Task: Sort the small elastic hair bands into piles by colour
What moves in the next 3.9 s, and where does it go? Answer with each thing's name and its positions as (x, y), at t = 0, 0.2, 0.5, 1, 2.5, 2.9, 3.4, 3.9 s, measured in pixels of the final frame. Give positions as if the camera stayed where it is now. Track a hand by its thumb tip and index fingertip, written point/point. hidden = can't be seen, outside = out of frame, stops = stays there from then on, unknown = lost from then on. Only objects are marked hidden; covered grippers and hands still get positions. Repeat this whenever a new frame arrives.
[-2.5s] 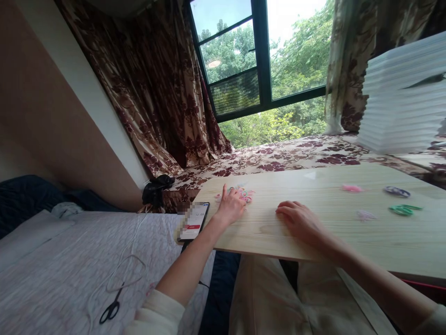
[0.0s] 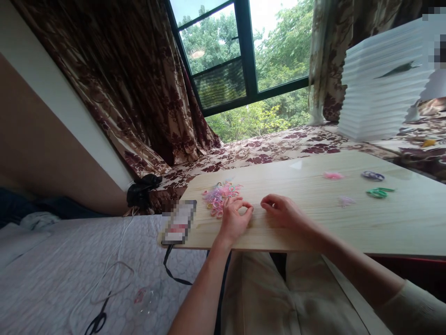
thin pale lilac elastic band: (253, 208) (253, 209) (255, 208) (257, 208) (355, 199) (350, 201) hidden hidden
left hand: (249, 207)/(252, 208) (248, 207)/(251, 208) (251, 208)/(255, 207) (252, 208)/(256, 206) (268, 208)/(270, 208) (265, 207)/(268, 206) (270, 209)/(271, 203) (275, 209)/(278, 203)
right hand: (263, 203)/(261, 207) (262, 204)/(261, 210) (262, 205)/(260, 210) (261, 206)/(258, 210) (360, 196)/(356, 200) (368, 193)/(362, 196) (283, 208)/(277, 207) (291, 210)/(288, 216)

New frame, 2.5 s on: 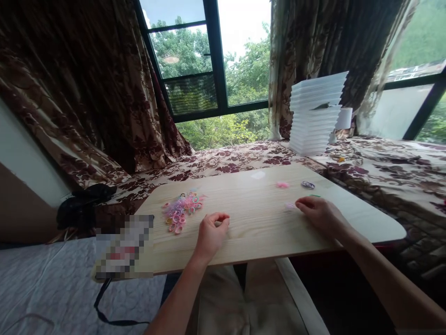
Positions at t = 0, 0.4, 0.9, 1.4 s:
right hand: (297, 201)/(295, 205) (302, 199)/(299, 201) (239, 217)/(235, 216) (246, 218)/(244, 223)

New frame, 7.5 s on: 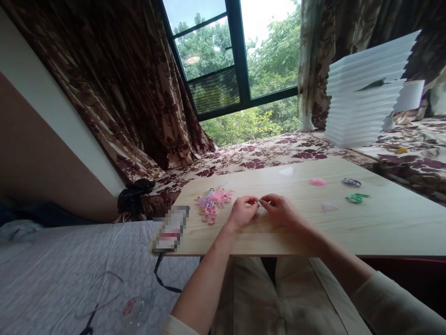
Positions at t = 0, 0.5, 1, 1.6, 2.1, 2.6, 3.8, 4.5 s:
dark green hair band: (259, 202) (259, 203) (284, 197) (357, 197) (357, 197) (357, 197) (357, 197) hidden
right hand: (261, 201)/(258, 204) (262, 201)/(258, 199) (288, 195)/(283, 195) (364, 192)/(360, 192) (266, 201)/(262, 203) (263, 205)/(259, 203) (265, 201)/(263, 205) (335, 180)/(332, 183)

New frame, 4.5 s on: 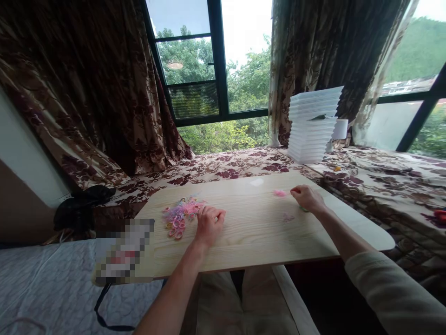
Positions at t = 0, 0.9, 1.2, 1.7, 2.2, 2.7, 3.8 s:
left hand: (223, 211)/(226, 215) (224, 214)/(228, 217) (230, 217)/(231, 221) (230, 218)/(230, 225) (228, 217)/(232, 225) (230, 216)/(232, 222) (269, 215)/(271, 224)
right hand: (292, 191)/(290, 193) (234, 212)/(231, 213) (232, 215)/(230, 216) (233, 215)/(230, 214) (236, 215)/(234, 221) (246, 216)/(241, 216) (278, 226)/(274, 221)

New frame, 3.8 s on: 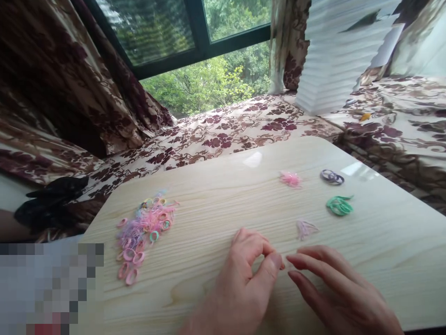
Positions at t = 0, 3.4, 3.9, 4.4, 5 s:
dusky pink hair band: hidden (163, 223) (222, 249) (243, 252) (289, 187)
left hand: (276, 253)/(280, 273) (159, 219)/(164, 222) (220, 240)/(227, 246) (237, 245)/(250, 244) (202, 230)/(208, 225)

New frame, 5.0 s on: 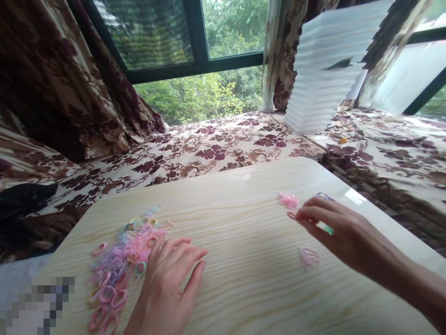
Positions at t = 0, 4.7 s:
dusky pink hair band: (291, 215) (264, 181)
left hand: (198, 262)/(205, 255) (190, 259)/(197, 261)
right hand: (299, 217)/(297, 223) (226, 262)/(225, 265)

